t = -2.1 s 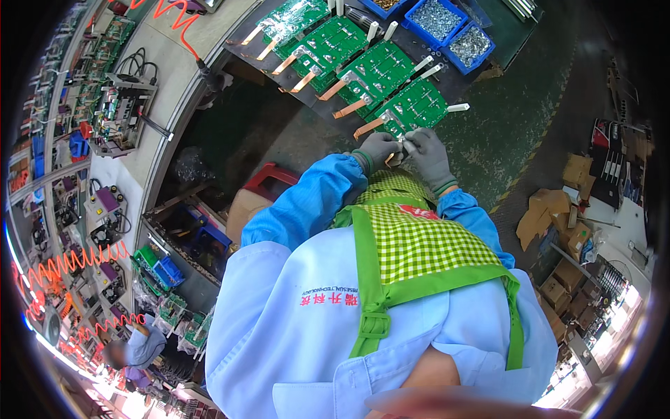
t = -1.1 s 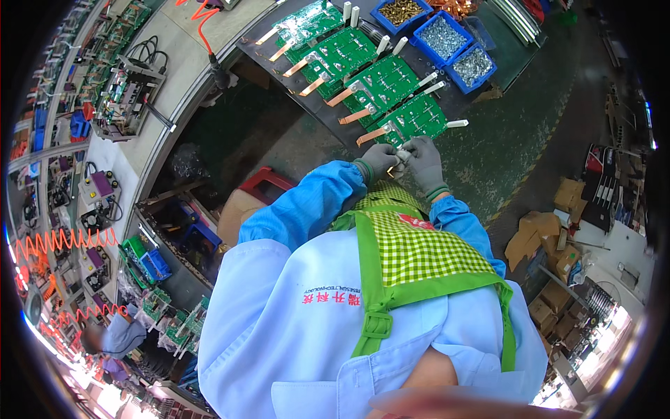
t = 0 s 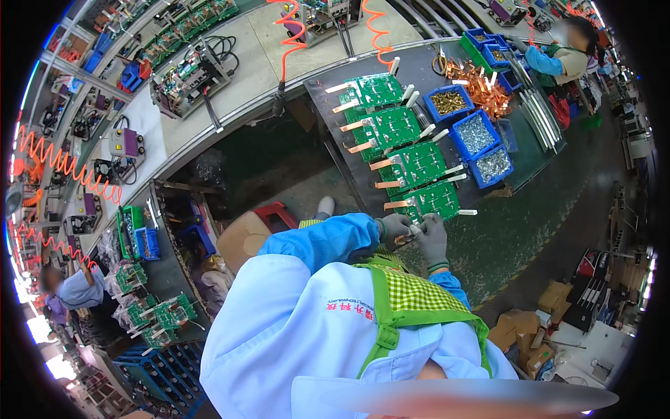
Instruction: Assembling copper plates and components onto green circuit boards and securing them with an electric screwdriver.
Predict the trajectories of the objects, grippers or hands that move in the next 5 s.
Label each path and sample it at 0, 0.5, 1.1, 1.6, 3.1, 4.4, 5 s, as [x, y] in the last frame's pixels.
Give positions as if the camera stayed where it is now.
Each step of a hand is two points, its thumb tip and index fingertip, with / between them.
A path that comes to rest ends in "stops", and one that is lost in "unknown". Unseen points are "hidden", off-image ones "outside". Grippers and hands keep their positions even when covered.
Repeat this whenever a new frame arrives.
electric screwdriver: hidden hidden hidden hidden [462, 99] outside outside
small steel wrench: hidden hidden hidden hidden [402, 105] [355, 27] [344, 73]
open purple welding machine: [191, 81] [191, 81] [205, 89] hidden [318, 19] stops
gray conveyor pallet: [225, 68] [225, 68] [235, 74] hidden [333, 41] stops
copper strip: [403, 240] [403, 213] [403, 213] [403, 213] [403, 213] [403, 213] hidden
left hand: [408, 233]/[409, 231] [176, 162]/[183, 154] [206, 132]/[188, 130] unknown
right hand: [415, 229]/[424, 224] [434, 156]/[439, 160] [383, 78]/[393, 83] [417, 78]/[428, 84] [467, 110]/[471, 99] outside outside

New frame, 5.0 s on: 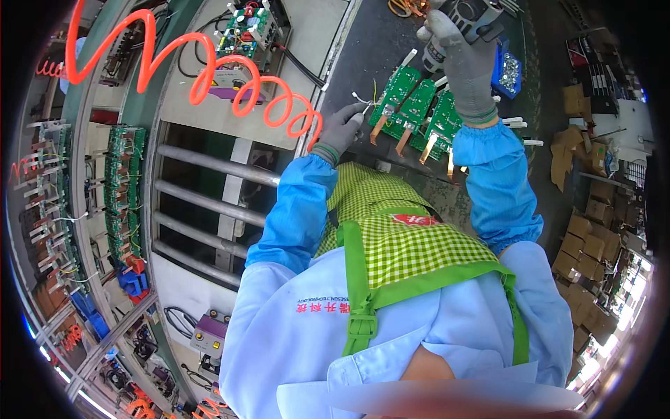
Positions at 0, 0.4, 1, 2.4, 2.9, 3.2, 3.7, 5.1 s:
electric screwdriver: [461, 25] [466, 40] [480, 66] [470, 68] [474, 68] [475, 70] [475, 64] [480, 66]
small steel wrench: [361, 102] [364, 102] [374, 140] [371, 144] [367, 144] [368, 145] hidden hidden
left hand: [362, 118]/[365, 107] [365, 123]/[369, 110] [384, 121]/[391, 117] [385, 117]/[391, 121] [386, 120]/[391, 123] [385, 119]/[390, 123] [387, 117]/[391, 119] [389, 117]/[395, 121]
right hand: [437, 21]/[433, 7] [447, 34]/[440, 30] [449, 66]/[444, 42] [442, 67]/[440, 45] [448, 66]/[446, 52] [450, 64]/[451, 50] [449, 59]/[449, 44] [459, 61]/[457, 44]

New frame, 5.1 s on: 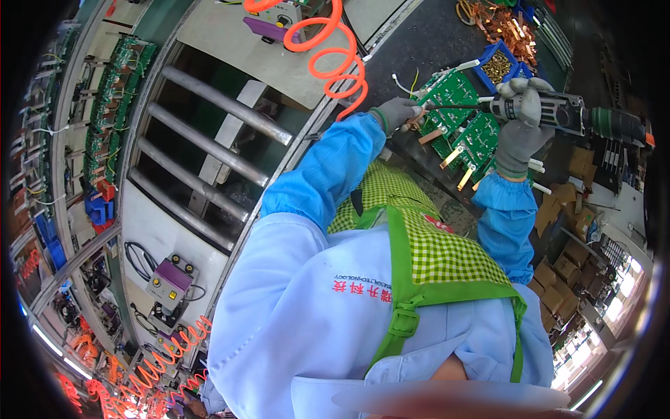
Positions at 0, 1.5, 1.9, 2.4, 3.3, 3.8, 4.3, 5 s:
electric screwdriver: [546, 110] [543, 98] [551, 106] [565, 166] [556, 166] [557, 151] [557, 152] [566, 186]
small steel wrench: hidden hidden hidden [388, 148] [420, 153] [418, 148] [419, 149] [427, 165]
left hand: [419, 110]/[423, 115] [418, 109]/[421, 116] [413, 107]/[419, 114] [404, 137]/[410, 135] [429, 131]/[435, 132] [428, 127]/[435, 128] [428, 128]/[435, 130] [437, 150]/[441, 146]
right hand: [531, 96]/[533, 80] [527, 84]/[528, 71] [514, 85]/[524, 74] [550, 144]/[559, 123] [541, 148]/[549, 124] [541, 132]/[545, 116] [540, 139]/[546, 117] [558, 173]/[564, 152]

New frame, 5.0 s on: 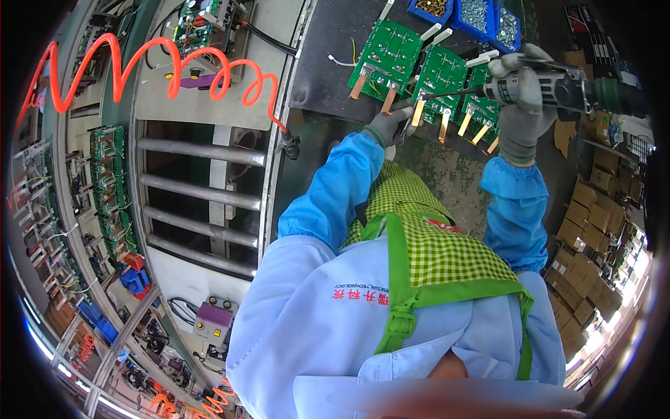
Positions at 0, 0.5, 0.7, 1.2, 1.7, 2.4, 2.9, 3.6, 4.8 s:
electric screwdriver: [549, 88] [548, 98] [545, 94] [545, 87] [559, 104] [567, 122] [562, 111] [561, 105] [575, 124]
small steel wrench: [405, 130] [408, 129] [407, 129] [408, 130] [415, 134] [424, 140] [427, 140] [428, 142] [448, 138]
left hand: [408, 110]/[413, 105] [415, 104]/[421, 104] [415, 105]/[420, 104] [415, 104]/[420, 104] [412, 112]/[416, 104] [426, 115]/[431, 111] [420, 110]/[434, 109] [428, 113]/[434, 112] [448, 115]/[456, 112]
right hand: [529, 75]/[526, 46] [523, 84]/[523, 51] [519, 81]/[522, 48] [524, 72]/[524, 48] [552, 89]/[541, 59] [549, 115]/[546, 79] [544, 108]/[536, 70] [539, 101]/[539, 72] [558, 115]/[563, 90]

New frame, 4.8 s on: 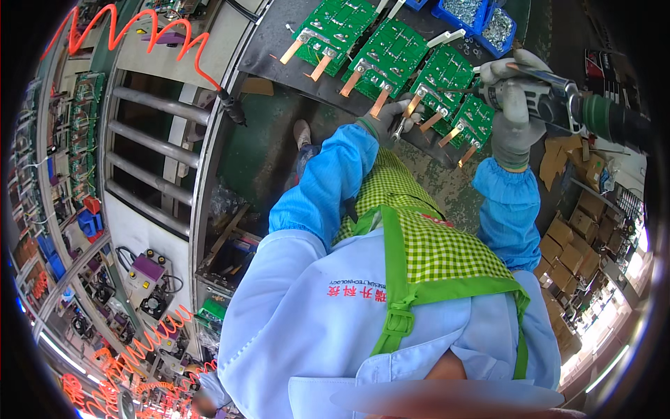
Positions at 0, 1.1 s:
electric screwdriver: [541, 102] [560, 95]
right hand: [514, 85]/[525, 55] [557, 84]/[533, 45]

